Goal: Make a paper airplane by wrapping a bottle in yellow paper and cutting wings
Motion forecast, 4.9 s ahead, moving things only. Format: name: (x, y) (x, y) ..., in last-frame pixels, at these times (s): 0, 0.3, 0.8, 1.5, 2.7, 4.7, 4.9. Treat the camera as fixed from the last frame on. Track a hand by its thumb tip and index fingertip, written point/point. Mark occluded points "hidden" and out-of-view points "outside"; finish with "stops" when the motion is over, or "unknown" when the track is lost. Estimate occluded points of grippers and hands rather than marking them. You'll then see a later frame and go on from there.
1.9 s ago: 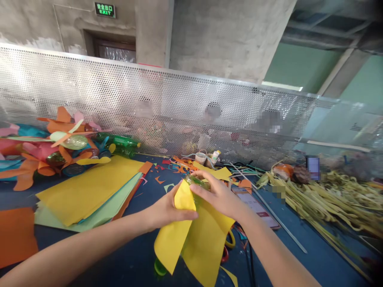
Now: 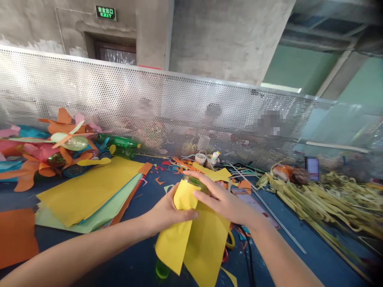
green plastic bottle: (179, 223) (178, 226) (183, 208) (184, 205) (177, 204) stops
yellow paper sheet: (189, 231) (189, 233) (198, 222) (194, 221) (189, 220) (181, 206) (180, 204)
left hand: (200, 213)/(195, 186) (199, 221)/(195, 187) (193, 216)/(189, 185) (188, 219)/(192, 177) (185, 210)/(189, 185) unknown
right hand: (195, 193)/(185, 173) (197, 201)/(185, 179) (202, 182)/(194, 171) (197, 183)/(194, 174) (199, 181)/(192, 173) (194, 177)/(196, 167) (195, 177)/(196, 165)

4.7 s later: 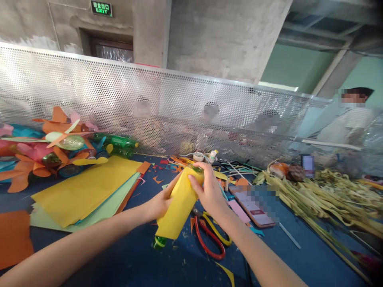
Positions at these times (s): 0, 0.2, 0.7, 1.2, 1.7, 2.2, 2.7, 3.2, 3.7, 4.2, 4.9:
green plastic bottle: (178, 204) (177, 202) (180, 201) (180, 208) (180, 211) (178, 206) (179, 209) (181, 211) (184, 213) (184, 213) (165, 183)
yellow paper sheet: (178, 204) (177, 202) (180, 203) (179, 210) (179, 213) (177, 208) (179, 210) (180, 212) (184, 214) (184, 214) (165, 182)
right hand: (192, 175)/(194, 166) (192, 175)/(193, 163) (189, 176)/(192, 166) (193, 178)/(194, 166) (193, 178)/(195, 164) (192, 178)/(191, 163) (191, 176)/(191, 165) (190, 178)/(191, 165) (187, 180)/(190, 165) (187, 180)/(190, 165) (171, 194)/(172, 179)

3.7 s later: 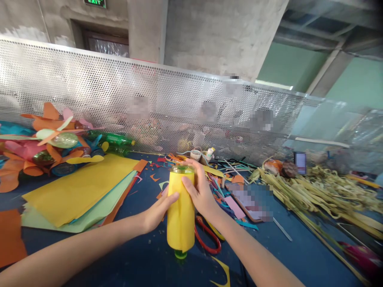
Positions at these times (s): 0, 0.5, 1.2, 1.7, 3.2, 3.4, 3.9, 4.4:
green plastic bottle: (181, 210) (180, 210) (162, 180) (170, 181) (176, 180) (176, 180) (177, 185) (177, 190)
yellow paper sheet: (181, 211) (180, 211) (162, 179) (170, 181) (176, 180) (176, 180) (177, 185) (177, 190)
left hand: (181, 193)/(185, 187) (186, 198)/(185, 187) (163, 170)/(165, 167) (167, 170)/(164, 162) (165, 177)/(166, 168) (165, 178)/(166, 168) (166, 176)/(167, 173) (164, 184)/(167, 180)
right hand: (184, 177)/(187, 162) (184, 177)/(187, 162) (168, 192)/(169, 176) (179, 191)/(177, 172) (188, 192)/(184, 173) (188, 186)/(185, 172) (190, 187)/(184, 174) (187, 187)/(181, 179)

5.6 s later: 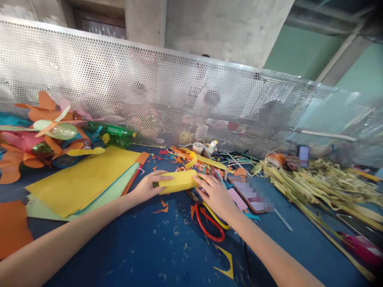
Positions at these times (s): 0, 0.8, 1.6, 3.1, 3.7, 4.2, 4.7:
green plastic bottle: (177, 182) (174, 173) (174, 174) (173, 173) (175, 177) stops
yellow paper sheet: (178, 182) (174, 173) (174, 174) (173, 173) (174, 175) stops
blue hot glue gun: (227, 200) (227, 200) (219, 185) (212, 177) (184, 184) (176, 181) (186, 179)
left hand: (164, 185)/(172, 180) (164, 177)/(167, 171) (163, 178)/(167, 172) (162, 176)/(166, 171) (164, 177)/(169, 172) stops
right hand: (200, 190)/(194, 179) (212, 210)/(206, 197) (220, 193)/(220, 187) (205, 182)/(203, 179) (185, 194)/(185, 202) (178, 188)/(182, 201) (184, 185)/(191, 199)

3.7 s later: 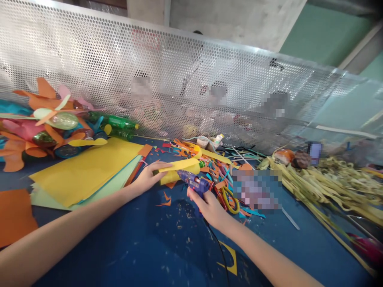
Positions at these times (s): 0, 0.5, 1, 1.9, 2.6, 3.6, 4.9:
blue hot glue gun: (196, 184) (189, 180) (197, 177) (214, 169) (196, 177) (209, 171) (187, 178)
right hand: (190, 189)/(190, 197) (182, 183)/(187, 196) (189, 181)/(196, 194) (207, 170)/(211, 183) (189, 180)/(196, 195) (202, 174)/(206, 186) (181, 182)/(186, 199)

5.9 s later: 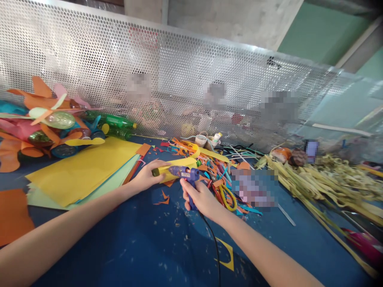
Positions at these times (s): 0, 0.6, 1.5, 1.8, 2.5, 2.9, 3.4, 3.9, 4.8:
green plastic bottle: (177, 168) (177, 168) (177, 168) (176, 169) (176, 166) (181, 172) (186, 176) (186, 175) (189, 178)
yellow paper sheet: (177, 165) (177, 166) (177, 165) (175, 168) (177, 166) (181, 172) (186, 176) (186, 175) (188, 178)
blue hot glue gun: (186, 175) (183, 176) (186, 176) (191, 174) (204, 177) (217, 190) stops
left hand: (165, 175)/(171, 165) (165, 176)/(171, 166) (165, 176)/(171, 166) (166, 175)/(171, 166) (165, 171)/(169, 163) (167, 174)/(172, 166) (169, 175)/(176, 166) (167, 176)/(174, 167) (169, 176)/(174, 176)
right hand: (179, 179)/(186, 195) (177, 181)/(183, 198) (178, 180)/(185, 197) (183, 177)/(192, 192) (202, 182)/(210, 177) (203, 175)/(207, 149) (205, 182)/(199, 162) (204, 181)/(199, 163) (208, 182)/(202, 167)

